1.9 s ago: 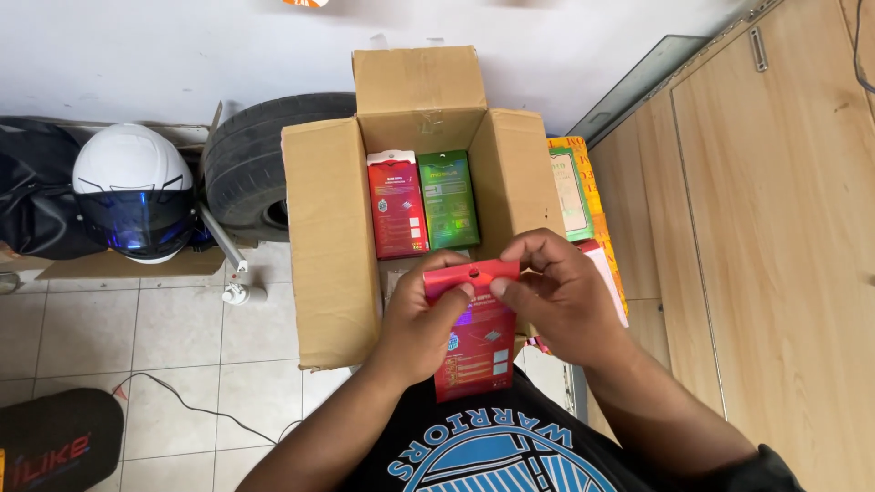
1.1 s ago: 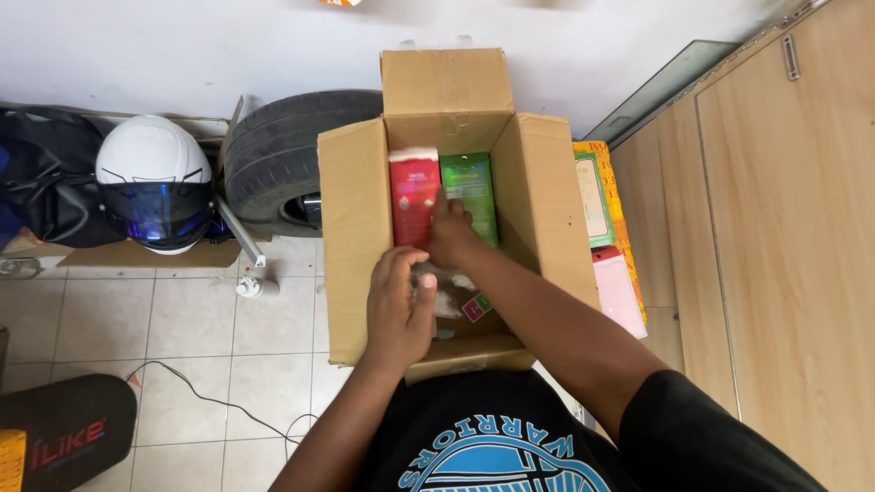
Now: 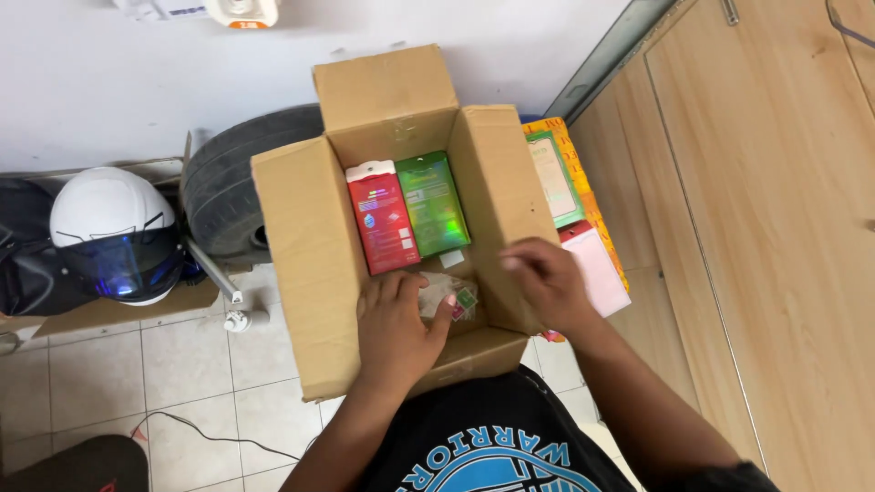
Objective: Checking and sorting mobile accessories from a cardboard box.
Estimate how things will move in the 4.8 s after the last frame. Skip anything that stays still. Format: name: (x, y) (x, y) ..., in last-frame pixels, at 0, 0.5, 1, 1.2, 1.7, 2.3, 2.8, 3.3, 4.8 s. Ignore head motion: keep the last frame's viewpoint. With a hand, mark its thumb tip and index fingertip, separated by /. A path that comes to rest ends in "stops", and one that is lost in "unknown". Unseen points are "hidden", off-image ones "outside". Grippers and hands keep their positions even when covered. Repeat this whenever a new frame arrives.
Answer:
red Ceramics package: hidden (579, 256) (588, 255) (617, 244) (558, 280) (528, 297) (499, 283) (509, 294) (511, 338)
pale pink screen protector sheet: (597, 271) (582, 261) (592, 258) (617, 251) (563, 284) (535, 300) (520, 306) (505, 344) (594, 252)
left hand: (448, 300)/(425, 284) (540, 295)/(523, 256) (548, 307)/(537, 266) (549, 305)/(538, 268) (523, 270)/(514, 240) (492, 289)/(481, 261) (430, 262)/(464, 247) (417, 276)/(513, 237) (460, 296)/(528, 280)
right hand: (509, 262)/(505, 257) (578, 296)/(609, 267) (579, 290)/(614, 258) (602, 287)/(648, 254) (566, 323)/(583, 258) (541, 336)/(557, 273) (520, 353)/(545, 279) (532, 313)/(541, 289) (589, 270)/(596, 251)

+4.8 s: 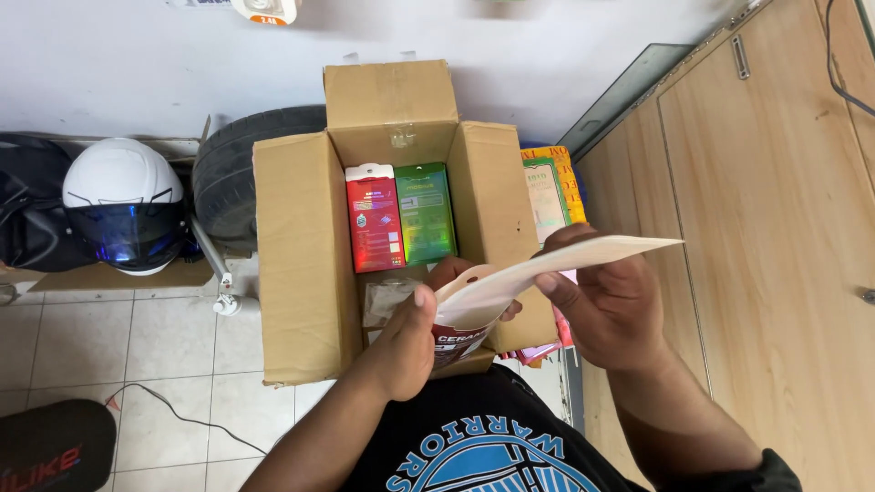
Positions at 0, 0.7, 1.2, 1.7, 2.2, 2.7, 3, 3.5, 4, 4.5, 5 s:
red Ceramics package: (461, 332) (458, 333) (463, 336) (430, 304) (382, 220) (381, 213) stops
pale pink screen protector sheet: (561, 260) (482, 287) hidden hidden hidden hidden hidden hidden hidden hidden hidden
red holographic screen protector package: hidden hidden hidden hidden hidden hidden hidden hidden hidden (572, 276) (546, 290)
red screen protector sheet: hidden hidden hidden hidden hidden hidden hidden hidden hidden (572, 276) (554, 285)
left hand: (416, 283)/(496, 281) (414, 272)/(487, 273) (466, 294)/(464, 291) (356, 252)/(396, 242) (360, 271)/(365, 237) (351, 272)/(372, 240) (356, 272)/(375, 242) (382, 278)/(397, 235) (434, 261)/(445, 244) (420, 258)/(435, 247) (498, 290)/(481, 237)
right hand: (555, 278)/(564, 259) (472, 338)/(471, 312) (469, 331)/(490, 292) (446, 310)/(442, 274) (384, 267)/(382, 218) (389, 298)/(393, 293) (387, 301)/(387, 296) (545, 220)/(544, 223) (511, 329)/(543, 279) (548, 311)/(603, 276) (536, 337)/(580, 270)

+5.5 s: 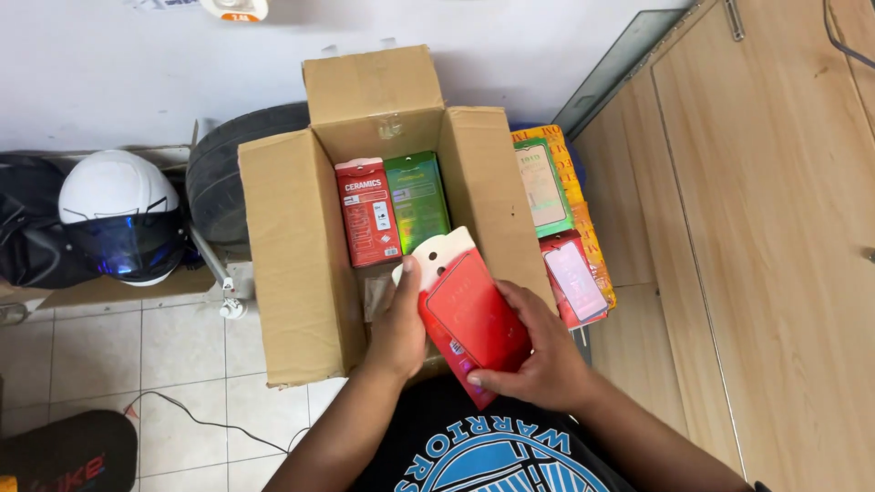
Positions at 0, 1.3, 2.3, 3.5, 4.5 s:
red holographic screen protector package: (465, 317) (459, 342) (450, 343) (367, 217) (370, 213)
red screen protector sheet: (479, 314) (470, 332) hidden hidden hidden
left hand: (406, 261)/(444, 247) (418, 369)/(467, 309) (444, 310)/(448, 299) (345, 294)/(373, 260) (359, 301)/(378, 269)
right hand: (476, 381)/(502, 284) (496, 337)/(511, 282) (462, 297)/(467, 296) (384, 267)/(370, 229) (424, 274)/(419, 258)

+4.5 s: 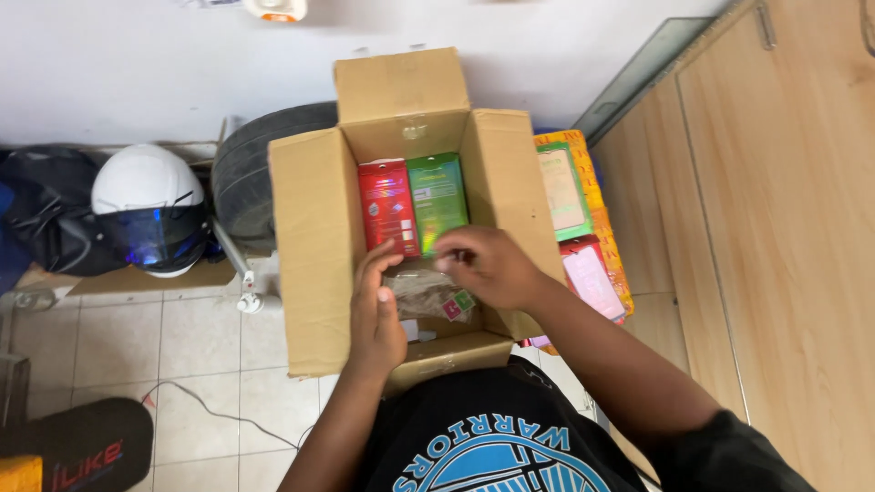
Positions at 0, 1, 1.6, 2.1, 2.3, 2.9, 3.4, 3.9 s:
red Ceramics package: hidden (606, 259) (640, 254) (634, 254) (652, 254) (734, 262) (715, 266) (628, 314)
orange screen protector sheet: hidden (605, 269) (642, 286) (627, 300) (629, 301) (799, 271) (705, 271) hidden
left hand: (383, 286)/(400, 257) (612, 271)/(600, 253) (622, 254)/(611, 227) (582, 219)/(638, 210) (594, 217)/(637, 209) (720, 257)/(710, 207) (693, 252)/(696, 216) (594, 274)/(611, 250)
right hand: (444, 265)/(440, 248) (599, 298)/(632, 263) (644, 321)/(670, 263) (629, 331)/(653, 280) (658, 296)/(664, 284) (818, 271)/(801, 254) (745, 293)/(763, 258) (643, 304)/(656, 247)

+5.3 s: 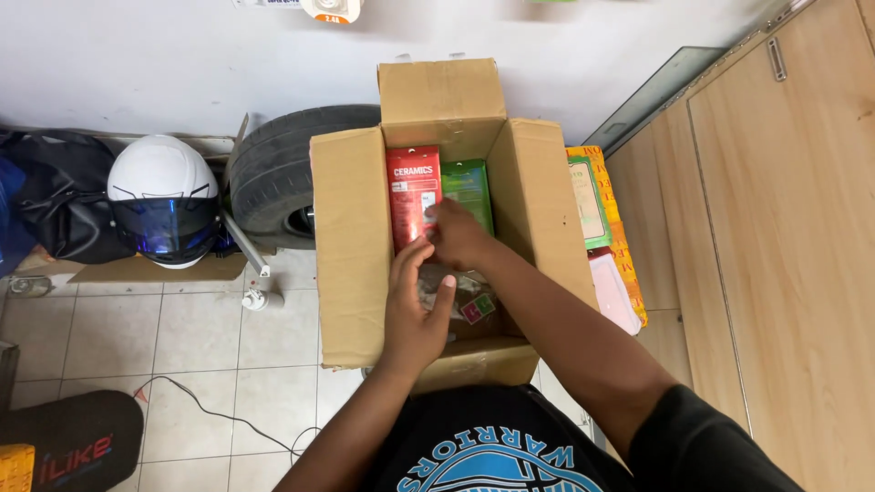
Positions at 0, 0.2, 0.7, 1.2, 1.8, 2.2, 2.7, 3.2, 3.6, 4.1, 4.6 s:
red glass screen protector package: hidden hidden hidden hidden (547, 276) (559, 282) (611, 267) (566, 270) (550, 273) (539, 268) (524, 269)
red screen protector sheet: hidden hidden hidden hidden (547, 278) (559, 286) (614, 277) (572, 290) (562, 298) (552, 308) (541, 301)
left hand: (449, 279)/(430, 246) (448, 278)/(430, 249) (455, 276)/(437, 249) (533, 289)/(525, 266) (577, 324)/(559, 305) (573, 323)/(559, 303) (589, 290)/(573, 235) (554, 264)/(549, 222) (529, 275)/(532, 224) (511, 240)/(516, 230) (463, 226)/(550, 217)
right hand: (434, 236)/(430, 212) (427, 268)/(416, 223) (414, 263)/(412, 255) (566, 232)/(569, 232) (547, 318)/(573, 279) (545, 324)/(584, 282) (579, 320)/(644, 264) (555, 342)/(600, 271) (556, 346)/(590, 277) (547, 364)/(581, 290) (549, 320)/(572, 285)

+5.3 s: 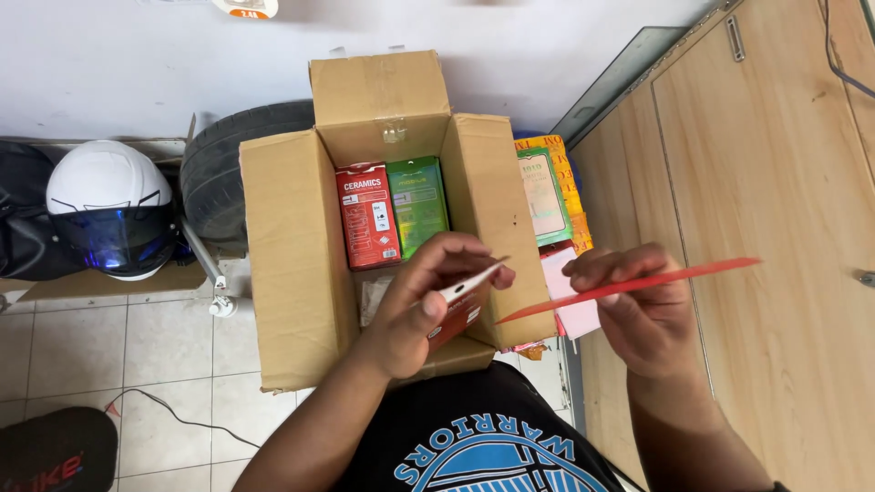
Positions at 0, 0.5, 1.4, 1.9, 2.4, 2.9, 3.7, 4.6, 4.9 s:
red glass screen protector package: (461, 306) (470, 322) (479, 344) (472, 331) (457, 351) (456, 349) (457, 346) (457, 362) (457, 358)
red screen protector sheet: (632, 286) (626, 279) (633, 266) (640, 272) (626, 284) (564, 256) (474, 298) hidden hidden
left hand: (436, 299)/(486, 252) (459, 343)/(502, 282) (489, 340)/(517, 306) (487, 347)/(510, 300) (437, 320)/(500, 286) (434, 307)/(506, 309) (418, 294)/(495, 289) (408, 305)/(494, 280) (403, 302)/(489, 284)
right hand: (605, 296)/(616, 284) (588, 289)/(604, 267) (584, 288)/(597, 270) (586, 288)/(607, 279) (591, 280)/(610, 271) (554, 286)/(552, 255) (513, 319)/(520, 288) (477, 350)/(480, 308) (484, 339)/(497, 306)

